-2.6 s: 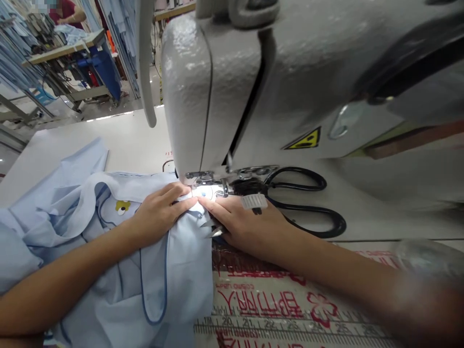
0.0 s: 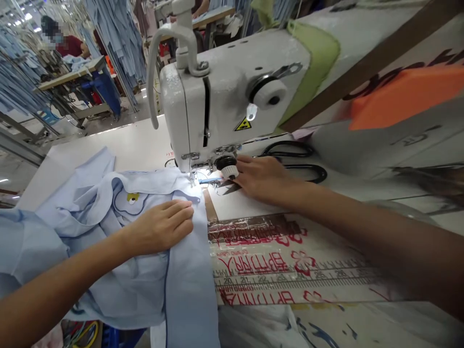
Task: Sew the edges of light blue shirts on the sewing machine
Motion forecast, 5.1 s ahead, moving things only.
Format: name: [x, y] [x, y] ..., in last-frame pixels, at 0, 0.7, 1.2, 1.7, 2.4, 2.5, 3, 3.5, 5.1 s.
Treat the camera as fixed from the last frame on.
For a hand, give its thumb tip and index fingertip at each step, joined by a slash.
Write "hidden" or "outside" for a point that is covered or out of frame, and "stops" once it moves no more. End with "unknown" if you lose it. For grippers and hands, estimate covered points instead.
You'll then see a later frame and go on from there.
light blue shirt: [120, 242] [128, 240] [129, 236] [125, 240] [127, 242] [126, 239] [131, 229] [126, 233] [136, 228]
small metal thread snips: hidden [259, 295] [210, 206] [211, 203] [213, 195] [207, 202] [213, 201] [211, 213] hidden
left hand: [190, 223]/[191, 226] [192, 225]/[205, 216] [190, 226]/[201, 222] [193, 221]/[199, 220] [194, 213]/[199, 214] [196, 216]/[200, 215] [197, 216]/[202, 213] [199, 223]/[207, 218] [192, 202]/[200, 189]
right hand: [237, 173]/[226, 177] [232, 268]/[217, 269] [218, 193]/[205, 190] [214, 196]/[200, 188] [206, 192]/[200, 191] [206, 200]/[198, 198] [210, 197]/[201, 194] [213, 202]/[201, 201] unknown

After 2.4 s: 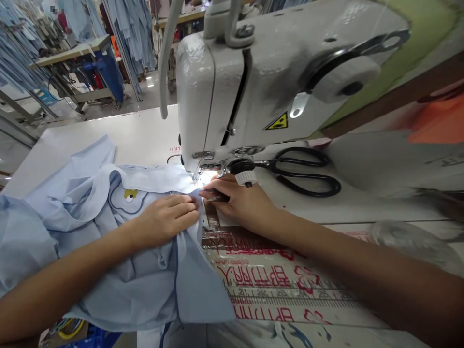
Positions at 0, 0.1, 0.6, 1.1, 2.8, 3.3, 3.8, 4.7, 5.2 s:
light blue shirt: [120, 242] [119, 239] [126, 228] [120, 232] [131, 227] [136, 226] [125, 231] [121, 234] [120, 230]
small metal thread snips: [216, 197] [210, 204] [215, 204] [213, 217] hidden [210, 185] [217, 184] [209, 187] [213, 187]
left hand: [195, 217]/[201, 218] [198, 220]/[202, 219] [199, 221]/[205, 217] [201, 229]/[210, 224] [194, 203]/[203, 190] [197, 203]/[207, 192] [191, 202]/[200, 192] [175, 195]/[196, 200] [193, 188]/[193, 191]
right hand: [209, 194]/[202, 192] [209, 202]/[200, 199] [213, 199]/[203, 195] [216, 205]/[203, 202] unknown

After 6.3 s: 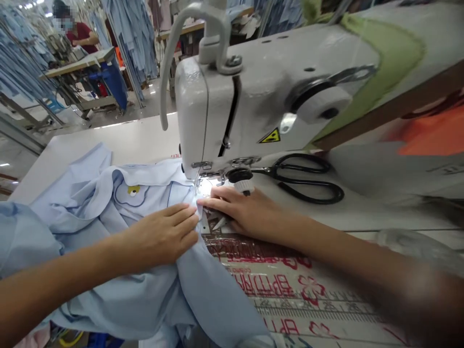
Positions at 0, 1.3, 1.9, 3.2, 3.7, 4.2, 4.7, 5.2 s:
light blue shirt: [127, 246] [127, 244] [124, 240] [118, 273] [113, 247] [104, 243] [115, 240] [122, 246]
small metal thread snips: [221, 222] [233, 237] [226, 230] hidden hidden hidden [228, 269] [230, 265]
left hand: [188, 237]/[192, 236] [192, 229]/[200, 227] [204, 225]/[207, 226] [133, 236]/[127, 238] outside [194, 323]/[202, 316] [189, 335]/[190, 327] outside/[190, 343]
right hand: [227, 210]/[200, 203] [238, 223]/[216, 224] [229, 209]/[214, 215] unknown

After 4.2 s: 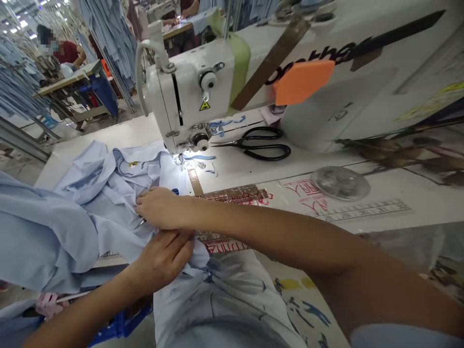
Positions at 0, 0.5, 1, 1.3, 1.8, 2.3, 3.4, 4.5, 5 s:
light blue shirt: [116, 203] [124, 206] [129, 208] [129, 204] [129, 204] [127, 192] [127, 180] [132, 183] [125, 186]
small metal thread snips: hidden [209, 212] [210, 211] [211, 211] [208, 195] [207, 187] [210, 258] [202, 187] [198, 188]
left hand: [186, 247]/[192, 244] [185, 260]/[185, 254] [187, 265]/[185, 261] [183, 258]/[183, 258] [185, 236]/[189, 243] [170, 201]/[183, 203] [183, 199]/[183, 203] [176, 192]/[180, 195] [172, 183]/[179, 184]

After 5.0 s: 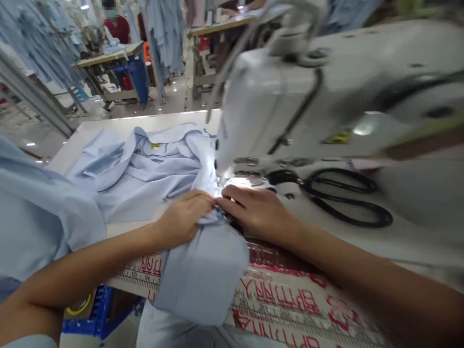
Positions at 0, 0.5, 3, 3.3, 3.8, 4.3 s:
light blue shirt: [145, 193] [140, 192] [133, 179] [142, 186] [144, 183] [143, 181]
small metal thread snips: [233, 222] [238, 225] [242, 322] [251, 293] [263, 254] [232, 215]
left hand: [207, 211]/[215, 215] [203, 220]/[202, 223] [186, 210]/[182, 210] [222, 231]/[204, 210] [219, 247]/[225, 240] [218, 246]/[225, 238]
right hand: [229, 205]/[217, 202] [251, 212]/[220, 205] [248, 292]/[212, 265] [246, 294]/[214, 269] [244, 243]/[240, 243] [225, 212]/[223, 213]

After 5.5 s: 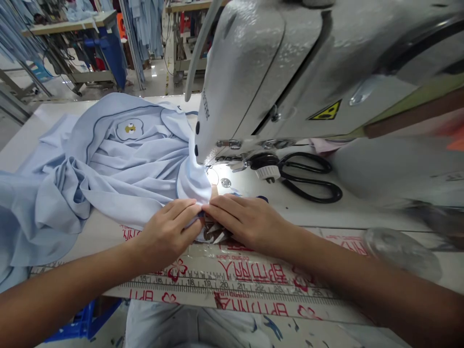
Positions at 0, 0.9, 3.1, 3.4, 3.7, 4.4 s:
small metal thread snips: [214, 232] [225, 240] [216, 187] [212, 186] [217, 184] [227, 177]
left hand: [196, 228]/[203, 223] [205, 221]/[205, 217] [203, 219]/[205, 215] [201, 215]/[204, 211] [203, 212]/[203, 213] [196, 203]/[200, 205]
right hand: [215, 216]/[208, 212] [218, 229]/[210, 219] [205, 190]/[206, 191] [203, 190]/[207, 192] [205, 187]/[214, 194] [211, 181]/[218, 184]

